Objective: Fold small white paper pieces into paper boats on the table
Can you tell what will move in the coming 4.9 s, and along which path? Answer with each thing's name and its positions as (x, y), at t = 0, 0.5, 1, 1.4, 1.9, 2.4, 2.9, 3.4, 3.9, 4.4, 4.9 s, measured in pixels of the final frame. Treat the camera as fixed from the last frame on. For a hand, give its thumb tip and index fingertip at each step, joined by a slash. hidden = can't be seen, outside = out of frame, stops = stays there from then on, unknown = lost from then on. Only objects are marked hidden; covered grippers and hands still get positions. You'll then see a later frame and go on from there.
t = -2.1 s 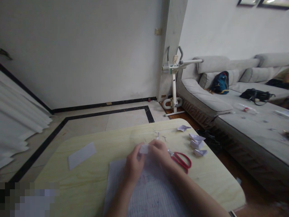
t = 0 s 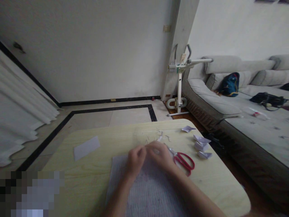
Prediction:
left hand: (145, 148)/(147, 154) (143, 148)/(144, 155) (147, 147)/(148, 146) (149, 148)/(149, 146) (146, 145)/(146, 146) (144, 143)/(143, 145) (143, 142)/(144, 142) (144, 143)/(145, 144) (145, 143)/(146, 144) (146, 144)/(146, 146) (146, 145)/(147, 147)
right hand: (149, 150)/(143, 148) (148, 150)/(144, 149) (150, 145)/(148, 143) (150, 144)/(148, 142) (147, 148)/(146, 143) (147, 148)/(145, 145) (148, 148)/(148, 141) (149, 146)/(149, 148) (148, 145)/(148, 145) (150, 143)/(148, 146) (151, 143)/(149, 146)

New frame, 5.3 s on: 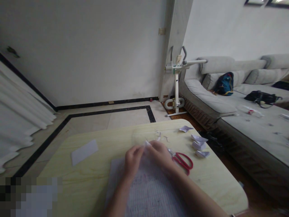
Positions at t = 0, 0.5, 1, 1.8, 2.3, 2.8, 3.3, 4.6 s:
small folded white paper: (146, 146) (147, 147) (146, 147) (147, 152) (147, 152) (146, 154) stops
left hand: (144, 146)/(145, 152) (143, 146)/(145, 151) (146, 148)/(146, 150) (145, 149)/(145, 157) (146, 151)/(146, 159) (143, 150)/(144, 156) (145, 149)/(147, 154) (145, 151)/(147, 157)
right hand: (147, 145)/(146, 149) (148, 145)/(147, 151) (148, 145)/(148, 149) (148, 147)/(148, 151) (147, 147)/(148, 152) (147, 147)/(149, 154) (147, 145)/(148, 155) (147, 147)/(146, 158)

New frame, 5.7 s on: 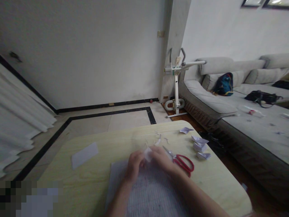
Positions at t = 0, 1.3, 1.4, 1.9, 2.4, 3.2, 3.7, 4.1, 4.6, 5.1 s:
small folded white paper: (148, 154) (148, 153) (148, 153) (149, 155) (147, 152) (147, 156) (146, 157) (144, 154) (147, 150) (145, 148)
left hand: (144, 154)/(142, 163) (145, 152)/(145, 161) (146, 151)/(145, 159) (147, 152)/(146, 158) (144, 150)/(144, 155) (146, 150)/(146, 156) (146, 151)/(146, 156) (142, 148)/(143, 151) (142, 149)/(145, 145) (147, 150)/(146, 145)
right hand: (148, 154)/(147, 160) (148, 151)/(149, 157) (148, 150)/(149, 156) (150, 148)/(152, 156) (151, 150)/(152, 155) (150, 151)/(151, 157) (148, 153)/(151, 158) (145, 154)/(148, 156) (148, 148)/(149, 151) (149, 146)/(149, 149)

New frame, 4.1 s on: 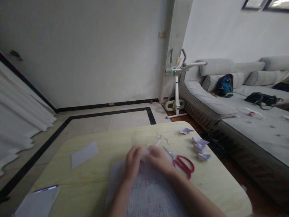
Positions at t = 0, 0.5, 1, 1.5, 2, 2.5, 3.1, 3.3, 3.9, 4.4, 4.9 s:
small folded white paper: (144, 154) (147, 151) (145, 149) (145, 147) stops
left hand: (142, 149)/(143, 152) (143, 150)/(145, 146) (147, 151)/(146, 146) (145, 148)/(145, 146) (145, 148)/(146, 147) (145, 149)/(147, 150) (149, 150)/(149, 148) (146, 149)/(148, 149) (146, 148)/(148, 149) stops
right hand: (146, 155)/(148, 157) (149, 149)/(149, 152) (149, 147)/(149, 149) (149, 148)/(149, 148) (147, 148)/(146, 150) (149, 147)/(148, 146) (150, 146)/(149, 148) (148, 147)/(147, 149) (149, 147)/(149, 151) (148, 147)/(149, 151) (150, 145)/(150, 150)

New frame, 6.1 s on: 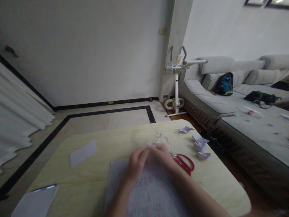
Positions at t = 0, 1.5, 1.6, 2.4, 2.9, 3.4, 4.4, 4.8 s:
small folded white paper: (150, 146) (148, 153) (148, 152) (148, 151) (147, 151) (146, 149) (148, 145) (148, 144)
left hand: (149, 150)/(149, 157) (146, 152)/(144, 163) (145, 151)/(143, 162) (145, 150)/(145, 160) (143, 148)/(146, 160) (145, 148)/(146, 158) (148, 150)/(148, 144) (147, 150)/(147, 143)
right hand: (149, 145)/(149, 154) (149, 150)/(154, 155) (149, 151)/(153, 157) (150, 150)/(154, 157) (150, 147)/(151, 155) (148, 146)/(150, 154) (149, 146)/(148, 145) (149, 146)/(146, 146)

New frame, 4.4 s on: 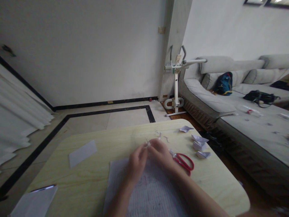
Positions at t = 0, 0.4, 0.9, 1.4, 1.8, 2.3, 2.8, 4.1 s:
left hand: (147, 149)/(148, 144) (147, 149)/(147, 142) (147, 149)/(147, 143) (147, 149)/(148, 143) (144, 151)/(146, 144) (143, 150)/(144, 146) (145, 147)/(146, 149) (148, 149)/(149, 153)
right hand: (149, 146)/(148, 145) (149, 146)/(145, 145) (149, 145)/(145, 147) (150, 145)/(145, 148) (149, 150)/(145, 141) (149, 151)/(147, 149) (151, 152)/(147, 148) (148, 146)/(148, 149)

